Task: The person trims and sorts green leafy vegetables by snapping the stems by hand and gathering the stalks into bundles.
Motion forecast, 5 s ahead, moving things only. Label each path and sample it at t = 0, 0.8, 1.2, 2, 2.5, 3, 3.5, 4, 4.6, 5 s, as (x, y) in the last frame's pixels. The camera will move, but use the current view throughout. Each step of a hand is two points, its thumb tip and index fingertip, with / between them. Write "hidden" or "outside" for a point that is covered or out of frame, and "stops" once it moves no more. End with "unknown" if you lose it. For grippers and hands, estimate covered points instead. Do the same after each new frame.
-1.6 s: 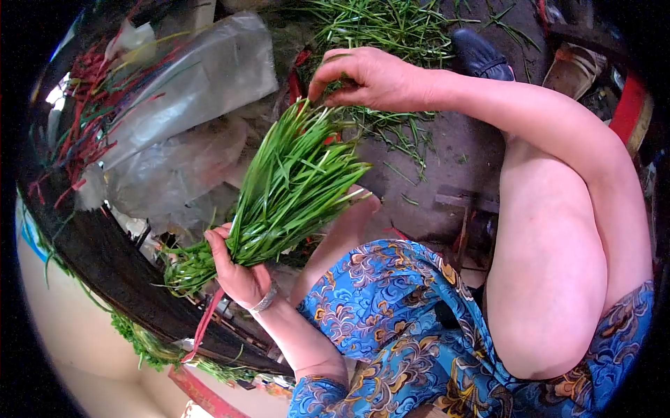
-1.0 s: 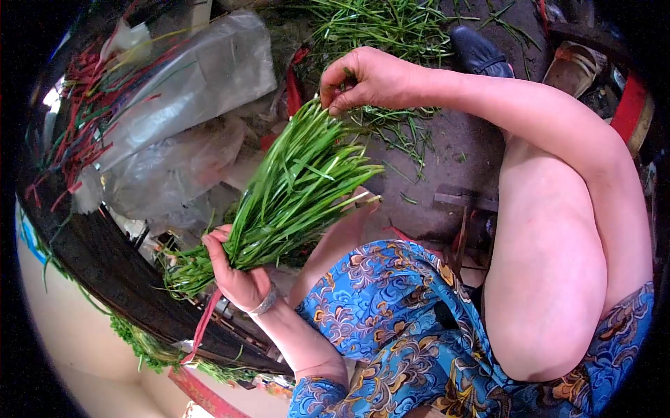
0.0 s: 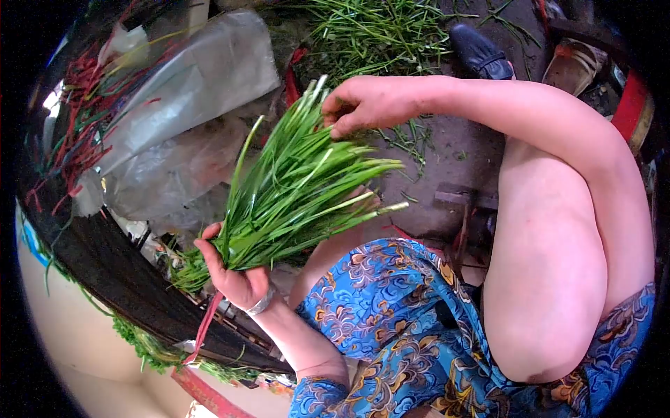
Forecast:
large bunch of green chives: (288, 193) (286, 194) (287, 193) (287, 192) (279, 193) (275, 191) (279, 187) (262, 183) stops
left hand: (195, 243)/(213, 228) (200, 238)/(221, 224) (202, 236)/(224, 223) (201, 238)/(222, 223) (201, 238)/(219, 220) (199, 234)/(215, 216) (200, 233)/(218, 213) (195, 237)/(207, 217) stops
right hand: (336, 142)/(330, 132) (329, 87)/(336, 90) (332, 95)/(334, 97) (326, 92)/(323, 100) (352, 32)/(352, 37) (346, 153)/(322, 137) (339, 121)/(350, 121) (355, 133)/(337, 129) (345, 142)/(358, 146) (340, 119)/(337, 118)

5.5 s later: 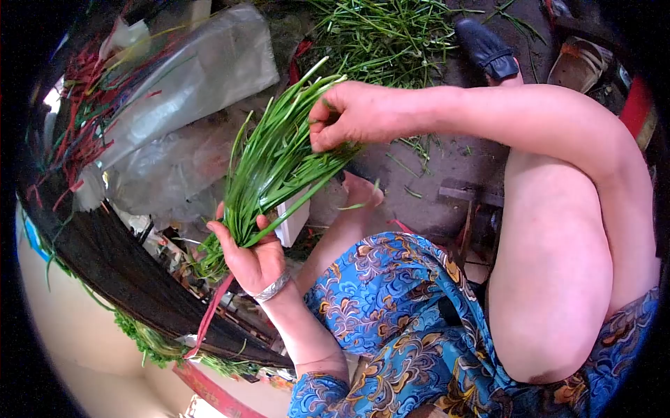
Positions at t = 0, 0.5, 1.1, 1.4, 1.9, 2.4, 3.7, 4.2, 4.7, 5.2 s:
large bunch of green chives: (270, 172) (273, 170) (277, 172) (285, 171) (281, 164) (289, 159) (282, 164) (284, 166) (253, 180) (204, 285)
left hand: (209, 226)/(220, 200) (206, 227)/(218, 205) (206, 226)/(221, 206) (210, 222)/(226, 204) (208, 222)/(221, 203) (209, 222)/(227, 205) (212, 220)/(225, 204) (207, 229)/(219, 209) (199, 239)/(212, 220) (221, 366)/(213, 364)
right hand: (316, 146)/(327, 146) (371, 75)/(377, 75) (349, 109)/(330, 110) (354, 113)/(345, 107) (354, 37)/(358, 43) (357, 126)/(336, 111) (332, 101)/(325, 89) (356, 143)/(362, 142) (381, 142)/(366, 129) (105, 125)/(179, 164)

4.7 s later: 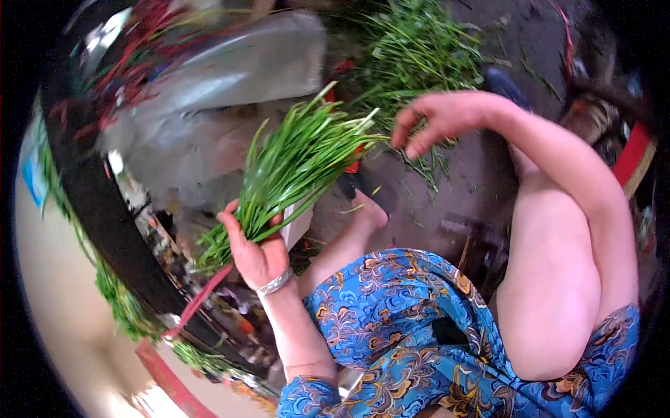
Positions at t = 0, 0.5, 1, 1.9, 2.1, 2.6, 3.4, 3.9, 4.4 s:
large bunch of green chives: (285, 172) (232, 251) outside outside (195, 384) (221, 374) (216, 350) (207, 296) (203, 301)
left hand: (218, 216)/(235, 201) (230, 339)/(222, 335) outside (233, 316)/(184, 280) (276, 396)/(179, 307) (263, 417)/(222, 401) (237, 371)/(208, 339) (215, 296)/(194, 277) (198, 297)/(179, 277)
right hand: (412, 161)/(398, 149) (233, 44)/(239, 128) (110, 409)/(91, 311) outside/(89, 367) (233, 402)/(181, 372) (284, 396)/(242, 344) (149, 373)/(155, 358) unknown

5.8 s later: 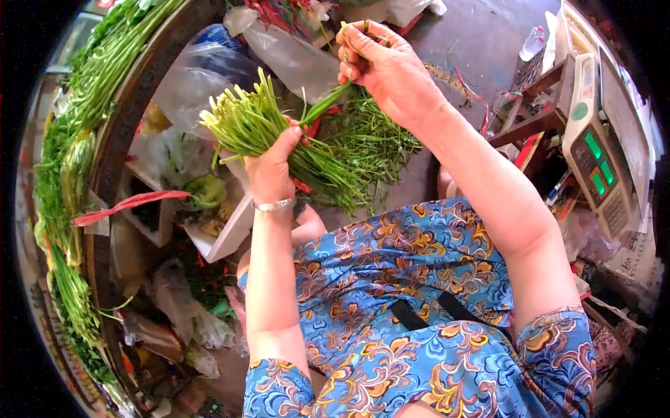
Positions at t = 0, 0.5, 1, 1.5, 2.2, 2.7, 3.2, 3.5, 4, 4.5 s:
large bunch of green chives: (281, 146) (255, 153) (261, 152) (254, 159) (229, 214) (257, 185) (307, 136) (335, 139) (345, 130) (347, 126)
small handful of chive stalks: (330, 99) (368, 138) hidden hidden hidden hidden (387, 129) (403, 122) (400, 111) (394, 100)
left hand: (297, 131)/(286, 119) (277, 145)/(265, 129) (299, 166)/(298, 148) (286, 179)/(256, 147) (264, 229)/(227, 196) (288, 178)/(275, 167) (337, 140)/(333, 128) (368, 148)/(362, 130) (374, 140)/(367, 118) (376, 136)/(365, 107)
right hand: (352, 28)/(344, 39) (335, 89)/(333, 98) (346, 48)/(332, 55) outside/(422, 4) (303, 61)/(293, 58) (323, 94)/(307, 94) (370, 69)/(353, 88) (374, 76)/(368, 91) (374, 80)/(373, 89) (367, 82)/(376, 86)

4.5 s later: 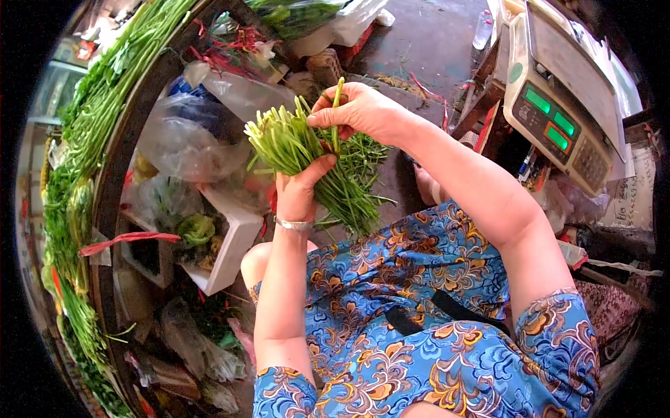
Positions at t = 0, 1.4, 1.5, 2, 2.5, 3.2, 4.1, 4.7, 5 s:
large bunch of green chives: (306, 159) (298, 169) (298, 169) (296, 170) (294, 170) (285, 169) (236, 197) (270, 171) (267, 171)
small handful of chive stalks: (336, 127) (311, 133) (306, 131) (317, 130) (312, 131) (322, 122) (409, 64) (315, 115) (332, 101)
left hand: (331, 161)/(318, 138) (314, 166)/(303, 144) (314, 165)/(302, 143) (311, 168)/(306, 151) (316, 170)/(305, 146) (310, 168)/(300, 149) (238, 174)/(233, 171) (299, 169)/(291, 158) (290, 163)/(280, 154)
right hand: (309, 119)/(319, 119) (322, 147)/(323, 142) (322, 149)/(325, 148) (325, 114)/(325, 120) (328, 118)/(306, 89) (292, 142)/(294, 139) (420, 13)/(408, 13) (277, 123)/(277, 119) (299, 88)/(300, 93)

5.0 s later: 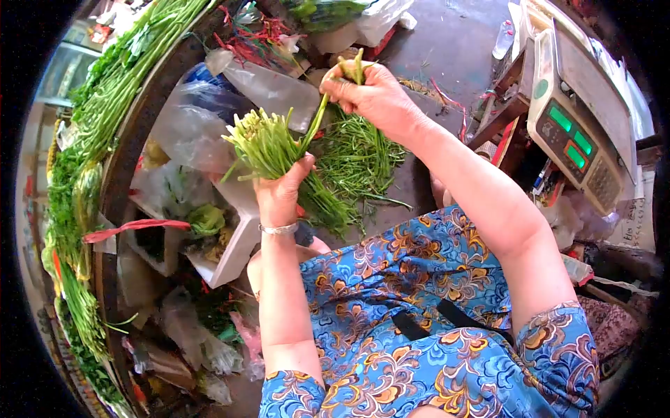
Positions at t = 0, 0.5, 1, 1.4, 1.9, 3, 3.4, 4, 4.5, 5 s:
large bunch of green chives: (285, 165) (273, 172) (244, 191) (245, 186) (283, 165) (266, 168) (284, 163) (265, 170) (285, 172) (285, 170)
small handful of chive stalks: (356, 99) (418, 83) (436, 80) (408, 77) (352, 136) (340, 108) (329, 128) (341, 153) (353, 142) (370, 134)
left hand: (309, 159)/(299, 149) (293, 168)/(280, 151) (247, 172)/(228, 167) (258, 168)/(246, 162) (310, 164)/(294, 150) (292, 158)/(281, 145) (310, 157)/(301, 144) (284, 157)/(269, 143) (309, 167)/(303, 149) (308, 167)/(301, 152)
right hand: (323, 84)/(324, 89) (409, 21)/(405, 28) (451, 16)/(445, 22) (416, 17)/(405, 25) (302, 101)/(304, 107) (329, 85)/(329, 93) (305, 125)/(304, 122) (318, 140)/(314, 135) (299, 122)/(299, 116) (321, 111)/(326, 111)

